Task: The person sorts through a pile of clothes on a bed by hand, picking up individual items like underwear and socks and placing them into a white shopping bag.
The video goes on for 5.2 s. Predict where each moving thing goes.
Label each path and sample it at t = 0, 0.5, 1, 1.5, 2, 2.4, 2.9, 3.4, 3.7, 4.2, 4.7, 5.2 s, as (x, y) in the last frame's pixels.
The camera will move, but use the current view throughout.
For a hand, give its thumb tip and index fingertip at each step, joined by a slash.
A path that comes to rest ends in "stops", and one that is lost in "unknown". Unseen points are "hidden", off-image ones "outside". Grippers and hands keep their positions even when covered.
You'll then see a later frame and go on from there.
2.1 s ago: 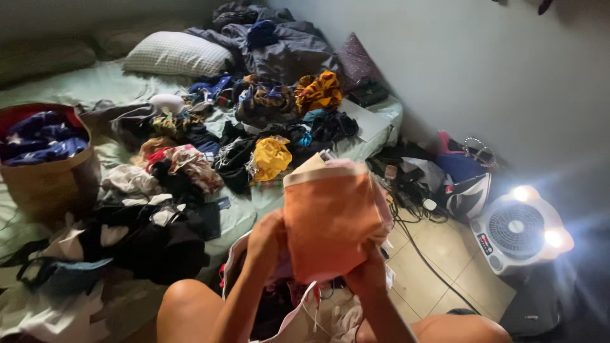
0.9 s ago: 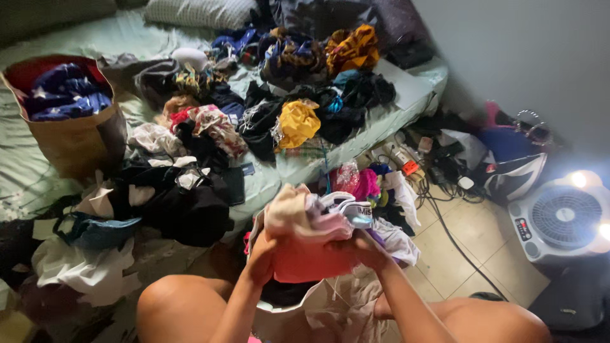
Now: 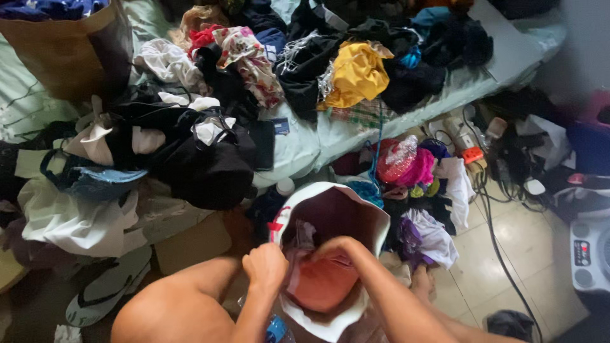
orange-topped stack of folded underwear: (320, 278) (328, 269) (330, 257) (335, 257) (326, 253) (344, 248) (326, 252) stops
white shopping bag: (329, 259) (334, 252) (332, 246) (333, 248) (337, 228) (337, 228) (328, 231) (327, 229) (326, 219) (325, 223) (321, 232) (321, 232)
hot pink underwear: (419, 167) (419, 167) (419, 167) (419, 167) (419, 167) (419, 167) (419, 167) (419, 167) (419, 167) (413, 175) (390, 168) (414, 164)
left hand: (275, 254)/(275, 257) (281, 254)/(279, 260) (284, 253)/(280, 260) (288, 256)/(282, 260) (310, 222)/(320, 193) (347, 201)/(364, 174) (363, 182)/(365, 158) (370, 192)/(374, 170) (366, 197)/(370, 176) (357, 200)/(364, 173) (362, 144)/(361, 139) (314, 131)/(315, 122)
right hand: (313, 262)/(317, 262) (297, 268)/(305, 236) (291, 270)/(294, 234) (296, 258)/(299, 230) (303, 242)/(306, 225) (316, 238)/(315, 225) (354, 226)/(341, 219) (375, 201)/(378, 196) (400, 191)/(402, 187) (424, 175)/(430, 171) (420, 148)/(422, 131) (545, 162)/(552, 147)

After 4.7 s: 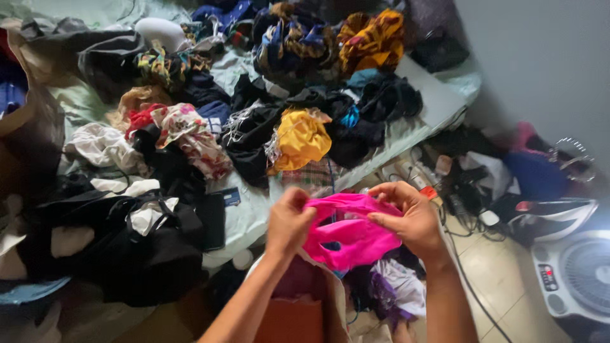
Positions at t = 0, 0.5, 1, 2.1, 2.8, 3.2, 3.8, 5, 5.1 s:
hot pink underwear: (351, 231) (374, 224) (389, 265) outside (283, 319) (283, 292) stops
pale pink lace thong: (363, 241) (363, 241) (363, 241) (363, 241) (363, 241) (363, 241) (361, 245) (368, 290) (364, 287)
left hand: (319, 211)/(317, 205) (268, 203)/(267, 194) (335, 235)/(338, 228) outside (220, 336)/(212, 315) (344, 311)/(348, 288) (345, 290)/(350, 280) (364, 282)/(361, 287) (361, 280)/(358, 286)
right hand: (374, 214)/(373, 197) (491, 216)/(494, 201) (478, 263)/(474, 257) (494, 246)/(485, 233) (290, 232)/(296, 210) (390, 265)/(390, 261) (359, 258)/(357, 254) (383, 252)/(385, 246) (368, 278)/(374, 271)

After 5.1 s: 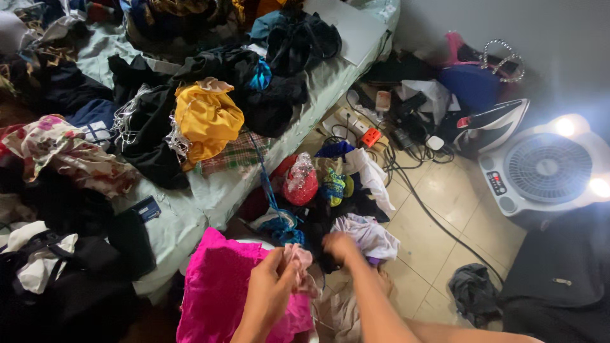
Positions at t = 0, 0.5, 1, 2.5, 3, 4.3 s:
pale pink lace thong: (301, 267) (282, 290) (299, 304) outside hidden hidden
black garment: (362, 205) (355, 204) (356, 301) (362, 294) stops
cream lace underwear: hidden hidden hidden (407, 217) outside outside
left hand: (297, 261)/(295, 268) (300, 266)/(287, 240) (315, 282)/(303, 252) (310, 310)/(302, 301) outside outside
right hand: (325, 245)/(330, 236) (379, 193)/(381, 187) (340, 271)/(337, 267) (420, 202)/(419, 184) outside outside

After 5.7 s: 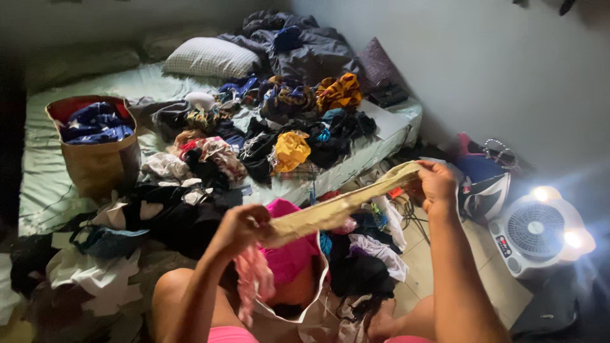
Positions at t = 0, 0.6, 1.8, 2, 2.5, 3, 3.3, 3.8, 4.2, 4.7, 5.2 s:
pale pink lace thong: (254, 278) (261, 309) (266, 275) (289, 256) (288, 244) (301, 223) (310, 225) (303, 243) (307, 241) (324, 244) (324, 238)
cream lace underwear: (338, 208) (310, 244) (283, 211) stops
left hand: (264, 231)/(265, 221) (267, 280)/(266, 282) (277, 247)/(279, 234) (262, 241)/(265, 222) (236, 222)/(238, 221) (229, 212)/(234, 210) (219, 214)/(226, 212) (239, 222)/(247, 221) (258, 232)/(254, 229) (272, 214)/(277, 217) (260, 238)/(261, 229)
right hand: (415, 168)/(415, 164) (356, 188)/(355, 185) (277, 276)/(268, 269) (302, 247)/(295, 245) (348, 212)/(343, 206) (368, 186)/(364, 191) (373, 201)/(368, 181) (350, 227)/(349, 222) (329, 219)/(327, 213) (364, 208)/(363, 202) (384, 196)/(381, 193)

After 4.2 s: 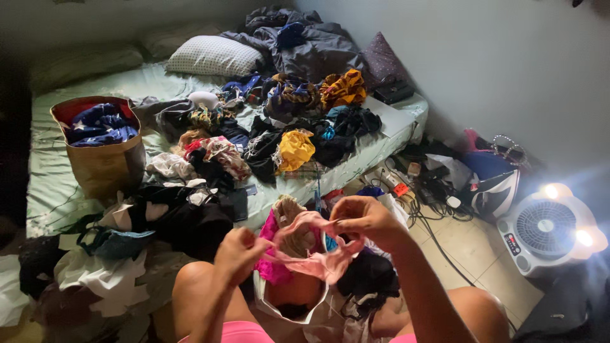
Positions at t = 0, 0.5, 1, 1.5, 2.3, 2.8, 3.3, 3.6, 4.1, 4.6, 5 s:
pale pink lace thong: (315, 250) (332, 252) (331, 245) (326, 226) (323, 238) (319, 217) (307, 216) (287, 220) (284, 231) (281, 215) (281, 215)
left hand: (264, 239)/(260, 235) (278, 221)/(283, 223) (266, 245)/(267, 235) (252, 234)/(256, 230) (274, 270)/(278, 267) (308, 258)/(298, 247) (287, 264)/(285, 266) (263, 270)/(261, 274) (259, 272)/(261, 273) (269, 213)/(268, 205) (326, 196)/(329, 190)
right hand: (337, 227)/(334, 221) (372, 214)/(371, 208) (393, 201)/(389, 197) (394, 201)/(386, 186) (353, 185)/(351, 180) (320, 174)/(317, 172) (314, 166)/(314, 165) (285, 175)/(286, 172) (286, 186)/(284, 179) (341, 202)/(337, 198) (348, 228)/(347, 226)

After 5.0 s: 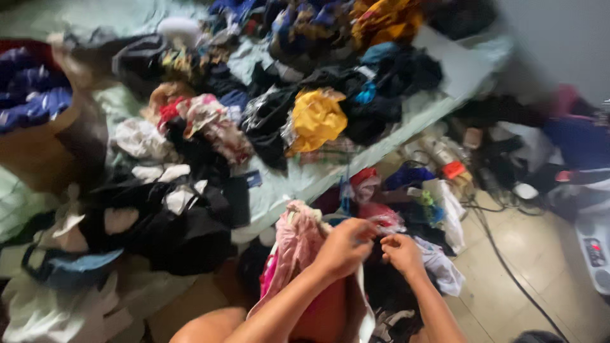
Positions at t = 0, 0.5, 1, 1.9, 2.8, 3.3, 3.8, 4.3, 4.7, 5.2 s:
red sequined bra: (381, 217) (381, 217) (382, 225) (380, 275) (376, 272) stops
teal bikini top: (348, 235) (348, 235) (348, 235) (348, 235) (377, 231) (419, 217) (391, 188) (393, 184) stops
mauve garment: (366, 189) (366, 189) (366, 189) (366, 189) (380, 194) (413, 194) (426, 170) (418, 188) stops
white and purple garment: (438, 267) (438, 267) (438, 267) (438, 267) (438, 267) (438, 267) (438, 267) (437, 267) (399, 270) (388, 272)
left hand: (367, 242)/(373, 231) (376, 239)/(378, 228) (366, 240)/(368, 232) (343, 222)/(347, 219) (344, 224)/(347, 221) (345, 224)/(349, 221) (344, 223)/(347, 220) (342, 225)/(346, 222) (345, 229)/(348, 225) (348, 228)/(351, 224)
right hand: (384, 247)/(383, 244) (365, 230)/(361, 222) (370, 248)/(377, 241) (377, 250)/(380, 250) (397, 238)/(396, 235) (449, 231)/(447, 225) (409, 200)/(415, 193) (412, 244)/(430, 233) (368, 259)/(373, 258) (385, 259)/(389, 255)

